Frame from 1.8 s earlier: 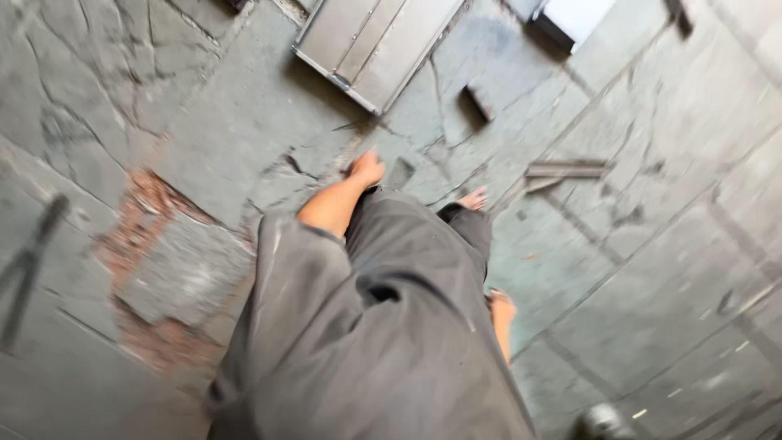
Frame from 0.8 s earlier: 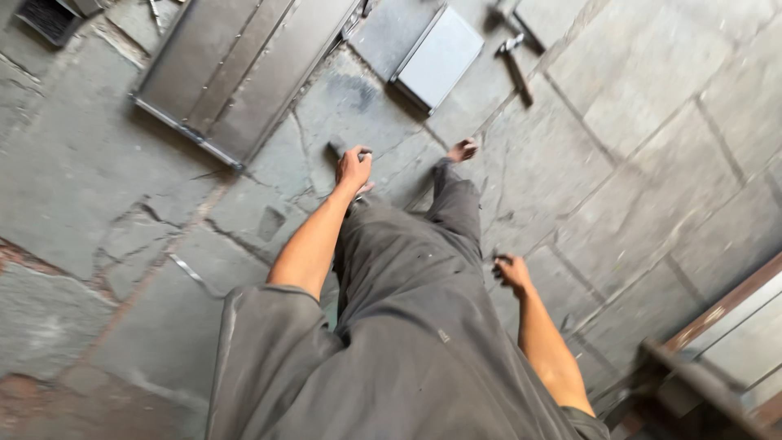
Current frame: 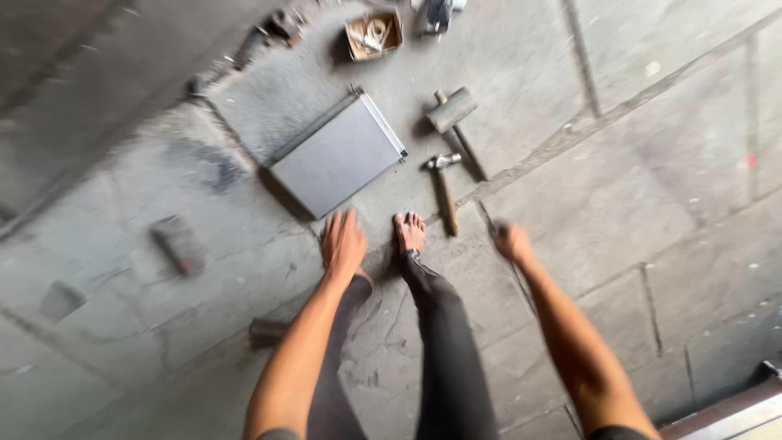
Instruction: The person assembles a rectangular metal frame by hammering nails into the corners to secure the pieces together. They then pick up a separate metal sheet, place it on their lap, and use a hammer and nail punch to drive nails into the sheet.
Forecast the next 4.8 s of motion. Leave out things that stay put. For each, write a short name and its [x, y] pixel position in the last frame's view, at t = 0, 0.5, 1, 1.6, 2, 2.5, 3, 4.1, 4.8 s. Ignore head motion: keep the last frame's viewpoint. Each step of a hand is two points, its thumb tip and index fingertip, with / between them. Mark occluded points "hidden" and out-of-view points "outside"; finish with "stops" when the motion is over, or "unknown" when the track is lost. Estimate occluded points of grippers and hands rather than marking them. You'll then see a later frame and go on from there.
folded sheet-metal cover: [338, 155] [338, 155] [338, 155] [338, 155] [338, 155] [338, 155] [338, 155] [336, 196] [348, 179]
shallow rectangular metal tray: hidden hidden hidden hidden hidden hidden [306, 209] [324, 210] [326, 206]
ball-peen hammer with long dark handle: hidden hidden hidden [532, 112] [573, 176] [511, 197] [457, 220] stops
left hand: [360, 226]/[352, 205] [388, 141]/[372, 119] [394, 156]/[380, 133] [392, 156]/[376, 133] [373, 178]/[369, 152] [293, 211]/[282, 195] [308, 215]/[297, 206] stops
right hand: [489, 228]/[491, 226] [474, 33]/[476, 32] unknown

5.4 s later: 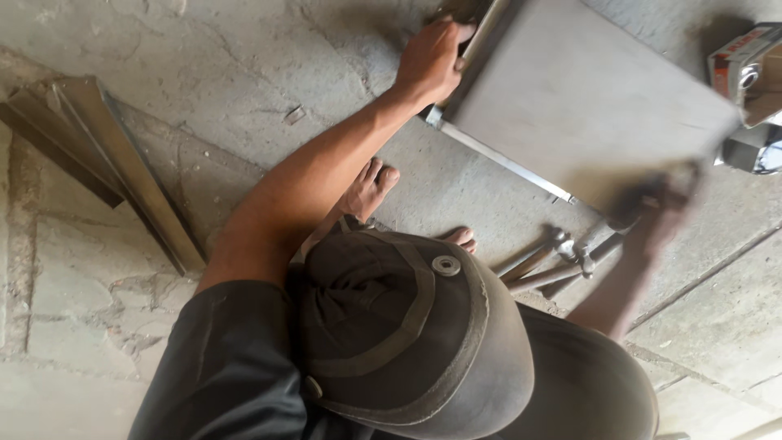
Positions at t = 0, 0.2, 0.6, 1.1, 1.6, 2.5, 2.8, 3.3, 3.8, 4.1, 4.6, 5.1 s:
folded sheet-metal cover: [589, 104] [560, 98] [562, 96] [611, 126] [614, 135] [586, 110] [556, 97] [555, 97] [599, 111] [600, 140] stops
shallow rectangular metal tray: [462, 86] [460, 82] [460, 81] [493, 64] [477, 103] [462, 66] [452, 80] [450, 86] [460, 78] [478, 73] stops
left hand: [454, 58]/[467, 31] [448, 56]/[461, 33] [451, 57]/[462, 32] [471, 61]/[499, 9] [563, 69]/[542, 43] [460, 35]/[464, 24] [456, 43]/[461, 23] [453, 36]/[461, 19] [473, 29]/outside [521, 107]/[510, 62] [522, 102]/[484, 70] [493, 77]/[489, 52]
right hand: [668, 177]/[699, 157] [622, 154]/[643, 146] [618, 157]/[637, 155] [682, 185]/[700, 171] [673, 187]/[686, 171] [637, 179]/[678, 164] [603, 156]/[639, 147] [597, 160]/[627, 159] [653, 182]/[687, 164] [649, 193]/[665, 177] [646, 190]/[670, 171] [642, 190]/[671, 170]

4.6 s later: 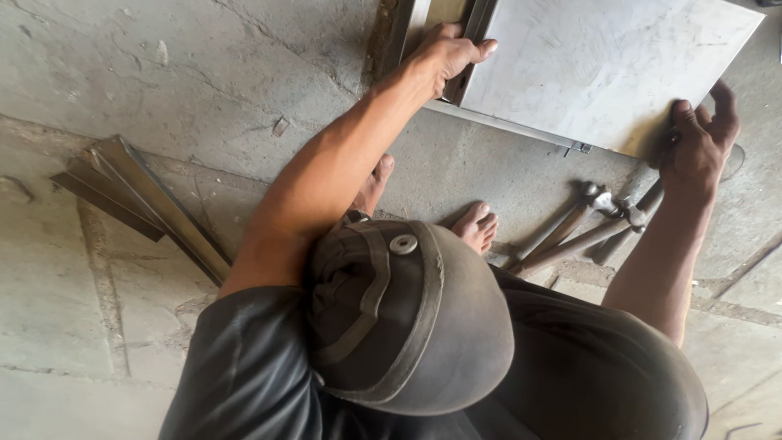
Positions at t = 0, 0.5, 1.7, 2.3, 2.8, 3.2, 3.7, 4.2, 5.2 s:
folded sheet-metal cover: [601, 67] [602, 64] [554, 53] [534, 52] [475, 37] [475, 37] [475, 37] [488, 34] [527, 58]
shallow rectangular metal tray: [430, 18] [430, 18] [409, 75] hidden hidden hidden hidden hidden outside
left hand: [499, 49]/[458, 31] [460, 33]/[449, 8] [412, 20]/outside [386, 12]/outside [564, 78]/[592, 13] [550, 84]/[581, 23] [506, 77]/[519, 18] [443, 9]/outside outside
right hand: [680, 109]/[707, 79] [673, 110]/[707, 77] [621, 85]/[657, 69] [616, 95]/[626, 87] [601, 144]/[610, 120] [607, 153]/[613, 135] [572, 161]/[587, 140] [597, 133]/[581, 110] [647, 138]/[664, 112]

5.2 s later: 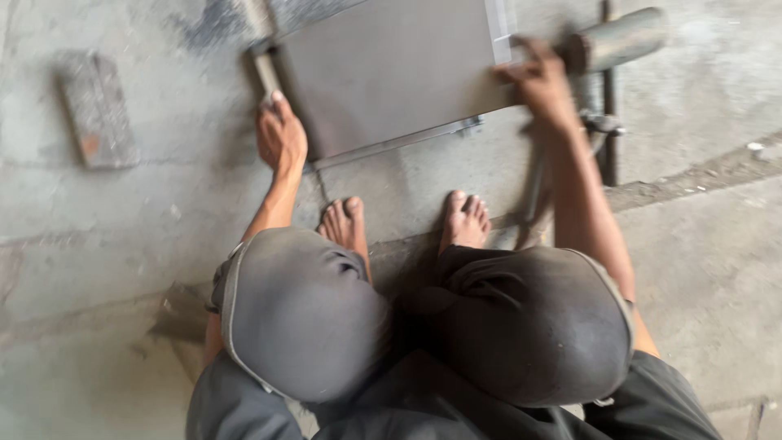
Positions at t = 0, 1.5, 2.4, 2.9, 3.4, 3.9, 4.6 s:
folded sheet-metal cover: [393, 71] [380, 73] [413, 63] [372, 74] [380, 72] [371, 72] [433, 50]
shallow rectangular metal tray: [275, 79] hidden [283, 78] hidden hidden hidden [292, 154]
left hand: [275, 92]/[270, 96] [299, 91]/[272, 90] [292, 92]/[276, 89] [322, 81]/[283, 56] [408, 95]/[402, 46] [320, 110]/[280, 98] [203, 15]/[249, 29]
right hand: [502, 67]/[511, 38] [486, 86]/[484, 64] [515, 57]/[539, 29] [465, 75]/[488, 55] [528, 98]/[520, 89] [453, 79]/[471, 40] [550, 103]/[556, 101]

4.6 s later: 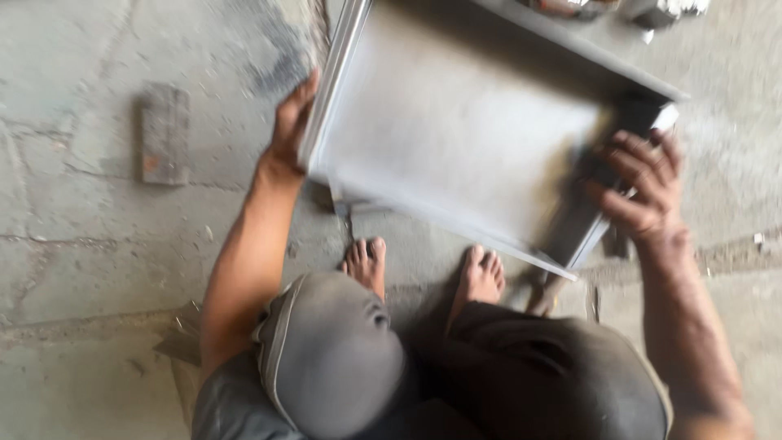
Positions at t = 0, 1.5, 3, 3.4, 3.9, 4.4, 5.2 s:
folded sheet-metal cover: [483, 128] [338, 90] [404, 97] [404, 97] [404, 97] [411, 98] [405, 102]
shallow rectangular metal tray: [352, 198] [765, 225] [728, 242] stops
ball-peen hammer with long dark handle: [591, 238] [591, 238] [586, 229] [606, 240] [603, 255] stops
left hand: [306, 82]/[338, 96] [276, 174]/[259, 123] [292, 177]/[272, 141] [227, 166]/[190, 138] [361, 87]/[368, 37] [362, 98]/[343, 35] [405, 133]/[415, 53]
right hand: [576, 183]/[583, 183] [708, 227]/[714, 229] [573, 237]/[594, 213] [594, 238]/[598, 215] [570, 235]/[583, 226] [559, 247]/[584, 230] [498, 229]/[518, 208]

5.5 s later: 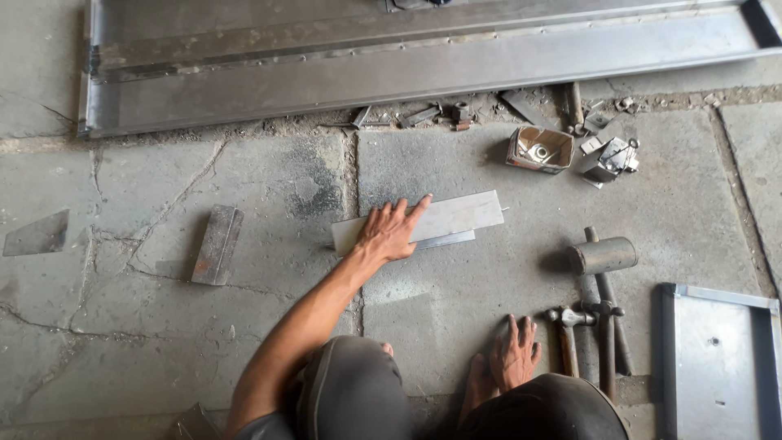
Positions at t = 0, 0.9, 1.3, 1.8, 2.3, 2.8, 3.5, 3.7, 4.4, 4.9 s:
folded sheet-metal cover: [420, 222] [451, 218] [442, 227] [439, 244] [439, 233] [443, 233] [416, 250] stops
thin pointed metal rod: [354, 125] [354, 125] [354, 125] [354, 125] [354, 125] [354, 125] [354, 125] [354, 125] [366, 170] [344, 180]
left hand: [412, 247]/[429, 194] [419, 225]/[412, 197] [420, 225]/[402, 210] [421, 223]/[401, 216] [418, 215]/[397, 209] [418, 209]/[400, 203] [382, 140]/[384, 128] [385, 139]/[391, 133] [391, 166]/[402, 162] [372, 176]/[374, 177]
right hand: [497, 337]/[514, 314] [583, 221]/[525, 197] [451, 200]/[460, 197] [436, 193]/[450, 198] [438, 178]/[451, 187] [441, 174]/[452, 181] [445, 175]/[456, 179] [448, 173]/[459, 175] [451, 174]/[464, 177] [445, 172]/[455, 174]

